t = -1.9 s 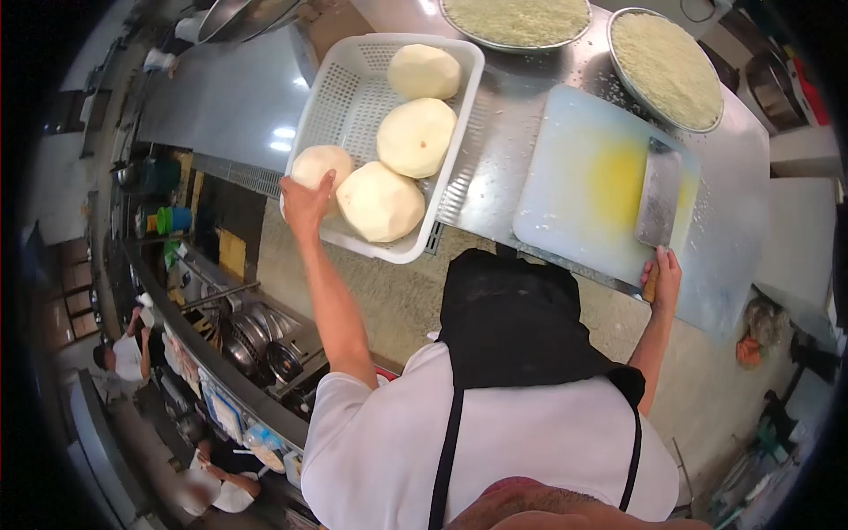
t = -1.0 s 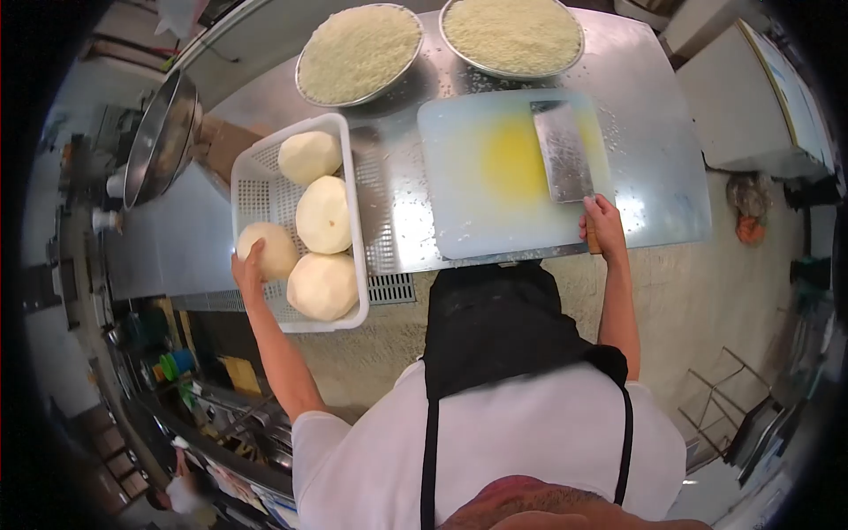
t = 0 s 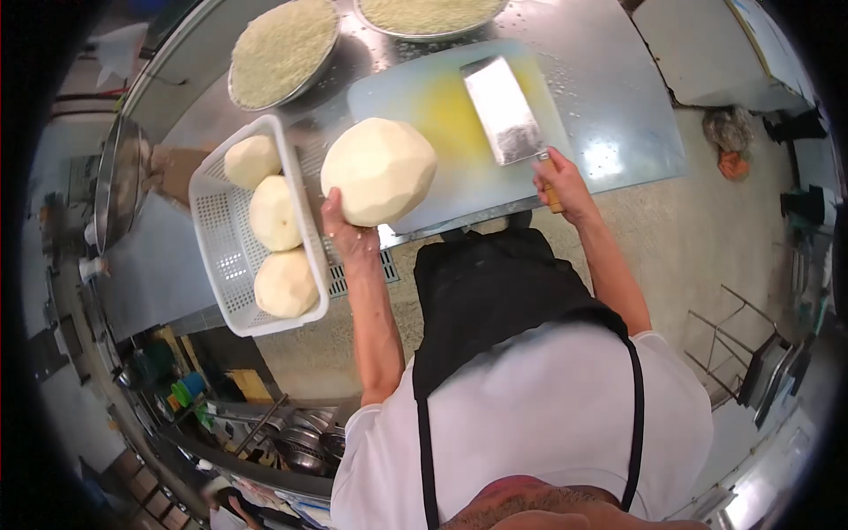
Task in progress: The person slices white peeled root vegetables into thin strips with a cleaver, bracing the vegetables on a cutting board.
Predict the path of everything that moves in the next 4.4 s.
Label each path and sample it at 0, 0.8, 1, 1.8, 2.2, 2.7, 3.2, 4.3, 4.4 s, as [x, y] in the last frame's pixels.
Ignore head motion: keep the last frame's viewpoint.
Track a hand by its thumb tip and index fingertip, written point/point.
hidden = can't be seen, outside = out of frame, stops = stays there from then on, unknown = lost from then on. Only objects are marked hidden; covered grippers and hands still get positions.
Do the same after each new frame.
steel cleaver with wooden handle: [506, 119] [513, 131] [506, 131] [497, 129] [465, 112] [455, 104] [456, 110] [464, 117] [481, 126]
large peeled white root vegetable: [379, 171] [436, 153] [442, 153] [459, 148] [460, 144] [457, 147] stops
left hand: [328, 192]/[333, 173] [421, 149]/[380, 151] [428, 145]/[398, 130] [451, 125]/[457, 110] [451, 128]/[459, 110] [451, 129]/[454, 111] stops
right hand: [532, 163]/[533, 152] [544, 187]/[540, 182] [544, 178]/[543, 179] [552, 186]/[550, 182] [509, 160]/[513, 161] [497, 154]/[500, 153] [495, 160]/[499, 160] [509, 176]/[514, 180] [536, 187]/[539, 192]

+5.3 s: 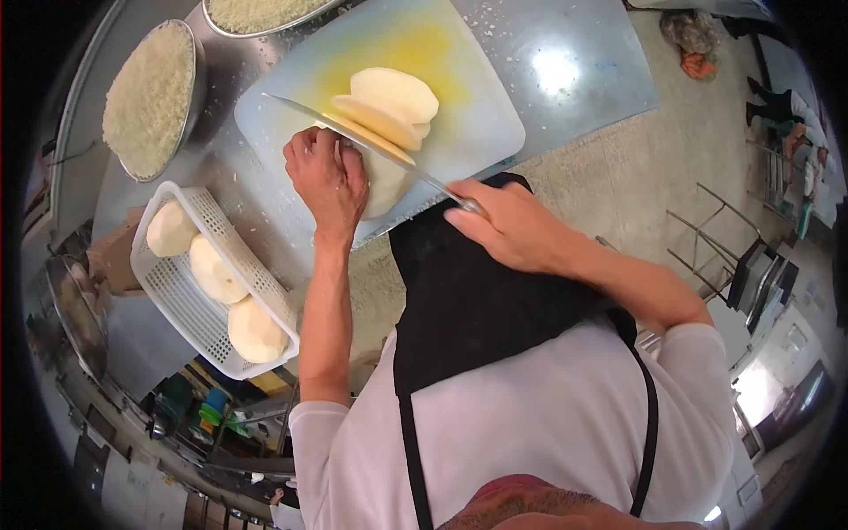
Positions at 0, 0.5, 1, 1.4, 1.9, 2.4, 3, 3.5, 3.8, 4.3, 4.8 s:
steel cleaver with wooden handle: [367, 144] [383, 143] [393, 155] [356, 133] [368, 142] [379, 151] [364, 148] [379, 159] [354, 145] [353, 146] [366, 164]
left hand: [344, 146]/[342, 131] [343, 157]/[345, 139] [348, 160]/[345, 134] [348, 159]/[349, 135] [347, 158]/[345, 135] [346, 157]/[343, 137] [345, 158]/[341, 142] [343, 159]/[341, 146] [342, 165]/[341, 152] [340, 168]/[340, 155] [335, 167]/[335, 152]
right hand: [452, 213]/[459, 203] [448, 202]/[452, 190] [487, 236]/[484, 217] [418, 179]/[424, 166] [443, 204]/[447, 186] [465, 221]/[465, 200] [448, 217]/[452, 199] [468, 235]/[474, 220] [411, 189]/[421, 178] [415, 199]/[423, 184] [454, 232]/[455, 210]

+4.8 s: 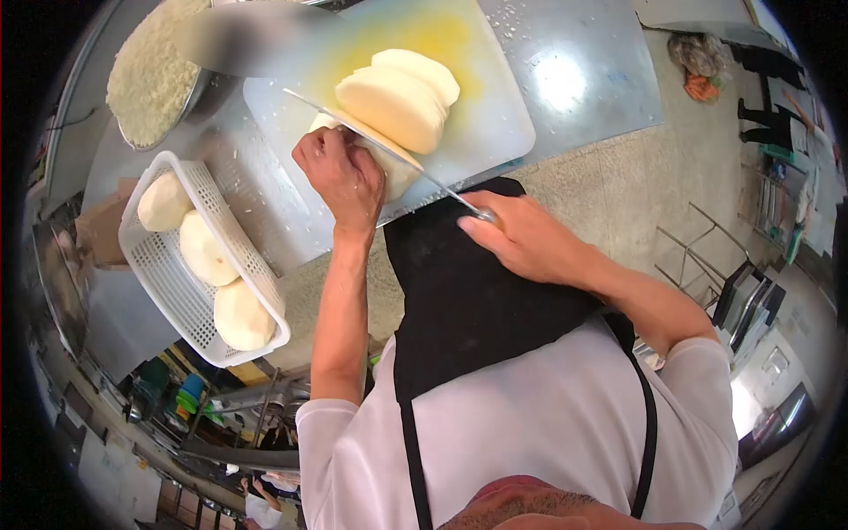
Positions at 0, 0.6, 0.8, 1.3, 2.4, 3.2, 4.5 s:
steel cleaver with wooden handle: [382, 147] [374, 115] [371, 117] [368, 117] [370, 144] [354, 133] [328, 132]
large peeled white root vegetable: [368, 159] [354, 174] [328, 175] [298, 148] [354, 162] stops
left hand: [346, 149]/[349, 133] [349, 182]/[299, 164] [311, 192]/[292, 167] [306, 169]/[277, 158] [327, 146]/[330, 130] [329, 149]/[330, 134] [323, 149]/[320, 134]
right hand: [466, 223]/[467, 202] [434, 154]/[445, 169] [433, 160]/[450, 178] [427, 169]/[438, 176] [453, 209]/[454, 189] [416, 186]/[427, 179] [406, 191]/[413, 173]

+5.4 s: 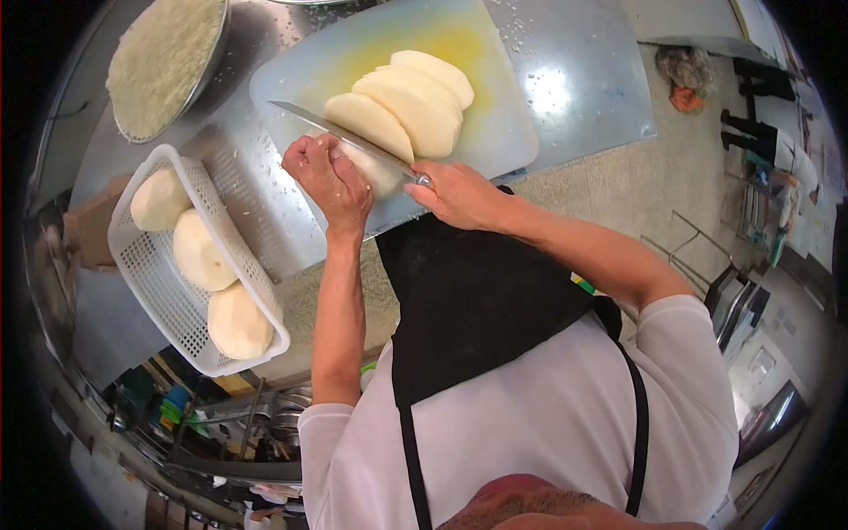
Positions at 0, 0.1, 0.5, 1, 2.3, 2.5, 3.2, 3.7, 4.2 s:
steel cleaver with wooden handle: [351, 138] [350, 137] [356, 146] [363, 161] [369, 151] [369, 147] [366, 142] [374, 145] [368, 155]
large peeled white root vegetable: [360, 166] [359, 164] [363, 169] [358, 165] [345, 165] [343, 163] [340, 161] [333, 174] [309, 197]
left hand: [335, 154]/[332, 139] [336, 159]/[333, 145] [333, 160]/[329, 143] [332, 164]/[330, 142] [368, 154]/[322, 149] [367, 152]/[323, 148] [366, 154]/[321, 150] [358, 197]/[295, 185] [304, 204]/[288, 192]
right hand: [407, 189]/[414, 173] [409, 190]/[416, 175] [427, 207]/[432, 189] [446, 226]/[447, 207] [428, 205]/[445, 205] [429, 204]/[445, 201] [426, 209]/[441, 199] [432, 203]/[443, 192] [416, 212]/[425, 193]

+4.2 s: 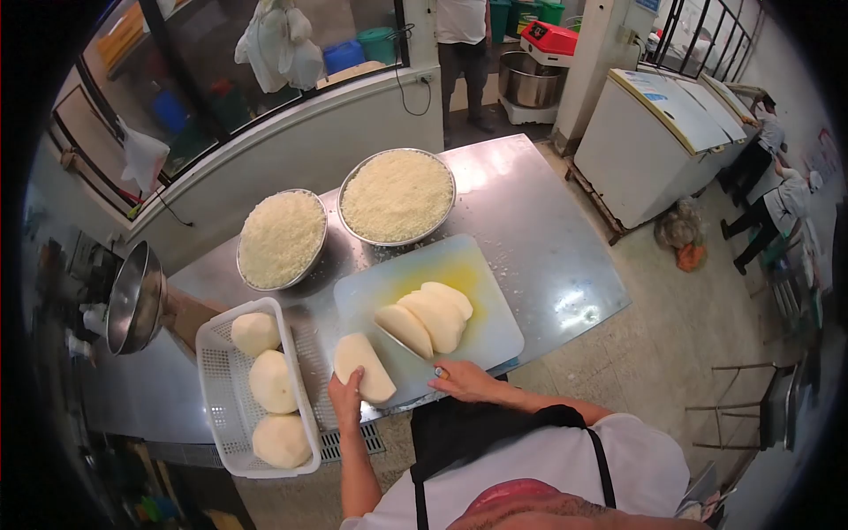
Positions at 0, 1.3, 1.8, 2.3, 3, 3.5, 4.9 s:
steel cleaver with wooden handle: [403, 343] [403, 334] [404, 333] [404, 334] [396, 346] [415, 331] [399, 327]
large peeled white root vegetable: [363, 368] [368, 363] [368, 362] [368, 363] [367, 363] [406, 349] [405, 346]
left hand: [359, 370]/[349, 363] [354, 358]/[340, 347] [354, 358]/[340, 347] [353, 358]/[339, 346] [348, 351]/[337, 344] [390, 340]/[380, 331] [392, 338]/[390, 328]
right hand: [431, 381]/[439, 373] [439, 365]/[451, 365] [447, 370]/[452, 361] [453, 372]/[459, 364] [437, 393]/[440, 386] [460, 369]/[466, 356] [434, 359]/[440, 354]

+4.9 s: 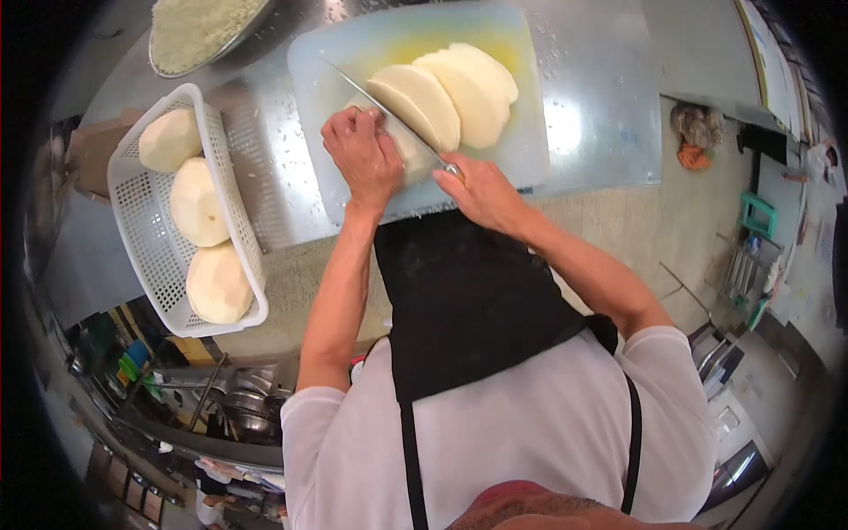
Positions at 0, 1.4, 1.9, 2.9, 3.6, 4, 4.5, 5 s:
steel cleaver with wooden handle: [388, 113] [414, 143] [410, 145] [381, 126] [396, 114] [396, 118] [398, 115] [471, 101]
large peeled white root vegetable: [395, 144] [392, 143] [392, 145] [391, 145] [381, 145] [373, 158] [206, 265] hidden
left hand: [375, 129]/[374, 113] [376, 140]/[379, 124] [375, 138]/[377, 122] [369, 138]/[373, 125] [407, 146]/[342, 121] [375, 154]/[333, 122] [171, 264]/[151, 237] [222, 188]/[192, 182]
right hand: [439, 174]/[445, 163] [478, 228]/[481, 214] [473, 231]/[476, 215] [432, 194]/[440, 180] [449, 166]/[453, 181] [449, 172]/[457, 186] [452, 178]/[448, 179] [510, 197]/[501, 177]

